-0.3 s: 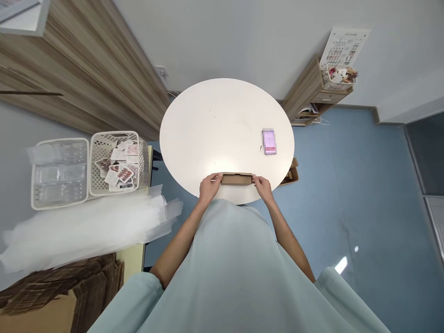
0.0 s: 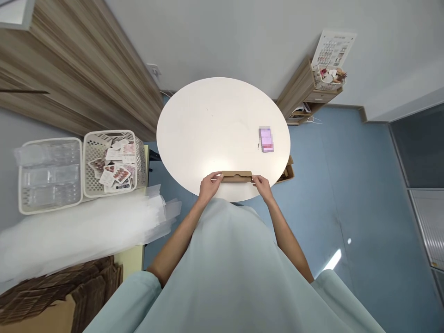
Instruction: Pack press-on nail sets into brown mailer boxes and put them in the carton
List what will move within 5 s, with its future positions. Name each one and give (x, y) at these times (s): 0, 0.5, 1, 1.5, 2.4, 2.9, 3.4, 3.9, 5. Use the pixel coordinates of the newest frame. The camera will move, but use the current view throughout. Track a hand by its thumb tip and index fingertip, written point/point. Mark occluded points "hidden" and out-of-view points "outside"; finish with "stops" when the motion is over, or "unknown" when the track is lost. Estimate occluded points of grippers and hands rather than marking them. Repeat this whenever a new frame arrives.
small brown mailer box: (237, 176) (237, 177) (235, 178) (275, 184) (318, 170) (320, 157) (314, 155) (302, 154) (290, 156)
left hand: (222, 176)/(222, 173) (222, 176)/(222, 174) (223, 179)/(222, 178) (270, 183)/(265, 182) (311, 170)/(308, 167) (311, 160)/(309, 160) (311, 159)/(308, 159) (301, 160)/(299, 160) (291, 167)/(290, 167)
right hand: (253, 175)/(250, 179) (252, 176)/(251, 178) (250, 179)/(248, 181) (294, 187)/(287, 188) (336, 174)/(332, 179) (337, 155)/(335, 159) (324, 152)/(325, 153) (305, 155)/(306, 155) (292, 157)/(292, 158)

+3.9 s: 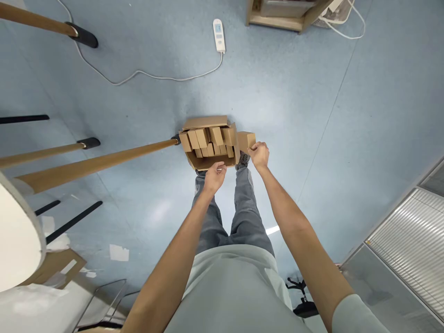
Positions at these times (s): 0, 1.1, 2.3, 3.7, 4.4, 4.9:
small brown mailer box: (246, 142) (225, 138) (225, 138) (225, 138) (225, 138) hidden
left hand: (224, 167)/(225, 163) (202, 175)/(204, 172) (210, 182)/(212, 179) (215, 181)/(217, 177) (157, 266)/(170, 247) outside
right hand: (249, 149)/(251, 149) (225, 145)/(225, 146) (227, 164)/(233, 163) (235, 146)/(233, 143) (203, 227)/(210, 213) outside

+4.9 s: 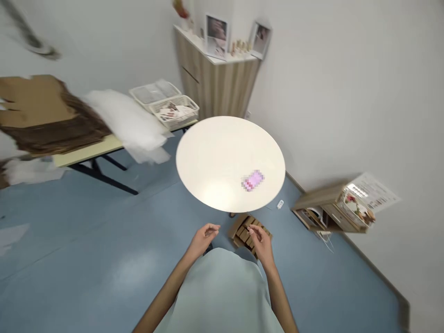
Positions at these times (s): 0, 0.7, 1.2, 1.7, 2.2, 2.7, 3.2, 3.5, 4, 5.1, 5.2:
card of reddish-brown press-on nails: hidden hidden hidden hidden hidden (160, 104) (176, 126) (181, 132) (178, 128) (173, 115) (171, 113)
left hand: (220, 230)/(218, 232) (132, 175)/(135, 182) (110, 132)/(114, 141) (146, 114)/(151, 113) (161, 118)/(165, 118) (163, 105)/(166, 107) (175, 119)/(180, 126) (180, 124)/(183, 132) (180, 116)/(190, 126) (170, 104)/(180, 112) (169, 101)/(180, 110)
right hand: (251, 229)/(248, 227) (165, 177)/(169, 180) (129, 138)/(137, 144) (132, 116)/(141, 126) (142, 120)/(152, 131) (166, 118)/(170, 125) (178, 128)/(178, 137) (183, 133)/(181, 141) (178, 129)/(176, 138) (174, 120)/(173, 125) (172, 117)/(170, 124)

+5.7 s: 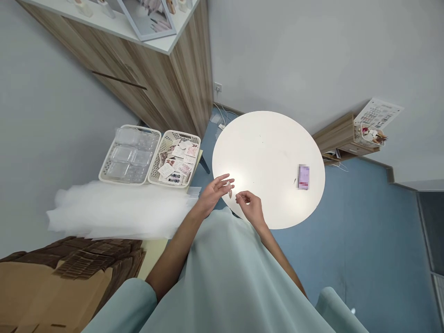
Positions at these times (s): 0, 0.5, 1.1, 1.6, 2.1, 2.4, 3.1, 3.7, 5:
card of reddish-brown press-on nails: (231, 191) (234, 189) (239, 191) (240, 198) (236, 198) (232, 198) (227, 193) stops
left hand: (231, 185)/(231, 174) (229, 184)/(227, 175) (235, 190)/(231, 182) (237, 199)/(238, 190) (232, 199)/(232, 196) (229, 197)/(228, 195) (211, 196)/(210, 195) (157, 175)/(158, 172) (123, 173)/(109, 164)
right hand: (236, 195)/(236, 199) (242, 197)/(242, 200) (247, 199)/(248, 203) (235, 211)/(240, 187) (234, 208)/(236, 188) (228, 206)/(228, 188) (226, 197)/(224, 185) (206, 189)/(207, 178) (188, 195)/(190, 185)

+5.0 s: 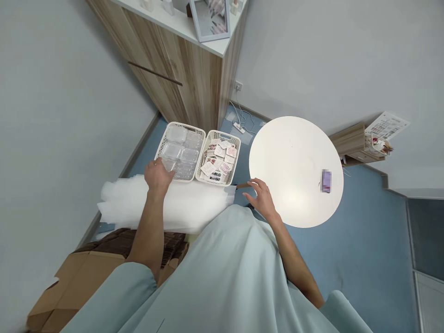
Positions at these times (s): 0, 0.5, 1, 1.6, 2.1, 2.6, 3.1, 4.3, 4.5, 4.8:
card of reddish-brown press-on nails: (259, 189) (259, 189) (259, 189) (259, 189) (259, 189) (259, 189) (259, 189) (265, 194) (274, 190) (296, 186)
clear hinged plastic case: (168, 166) (243, 183) (287, 196) (309, 201) (311, 199) (303, 194) (283, 193) (266, 198) (276, 195) (291, 194)
left hand: (177, 168)/(164, 159) (246, 187)/(236, 174) (284, 203)/(274, 188) (301, 208)/(291, 193) (294, 195)/(290, 190) (288, 197)/(285, 192) (267, 188)/(268, 187) (253, 195)/(252, 190) (263, 191)/(263, 187) (276, 189)/(276, 186)
right hand: (245, 192)/(245, 183) (252, 191)/(251, 182) (282, 198)/(276, 188) (302, 203)/(293, 192) (308, 203)/(300, 192) (309, 202)/(299, 191) (292, 206)/(286, 189) (273, 192)/(271, 193) (285, 190)/(282, 191) (311, 188)/(305, 188)

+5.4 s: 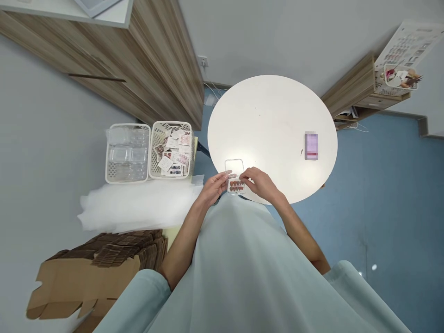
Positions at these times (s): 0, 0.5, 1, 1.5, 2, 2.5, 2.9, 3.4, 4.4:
card of reddish-brown press-on nails: (236, 185) (235, 189) (236, 193) (237, 192) (236, 190) (237, 182) (237, 182) (235, 180) (232, 175)
left hand: (229, 174)/(233, 172) (229, 177)/(232, 174) (228, 180)/(232, 178) (229, 187)/(231, 182) (228, 185)/(229, 178) (228, 180)/(230, 174) (230, 180)/(230, 173) (231, 186)/(227, 179) (229, 179)/(227, 176)
right hand: (242, 178)/(238, 183) (240, 181)/(236, 186) (243, 167)/(243, 171) (243, 164)/(243, 168) (245, 166)/(244, 168) (243, 191)/(243, 187) (243, 188)/(246, 192) (239, 186)/(243, 190) (236, 179)/(237, 184)

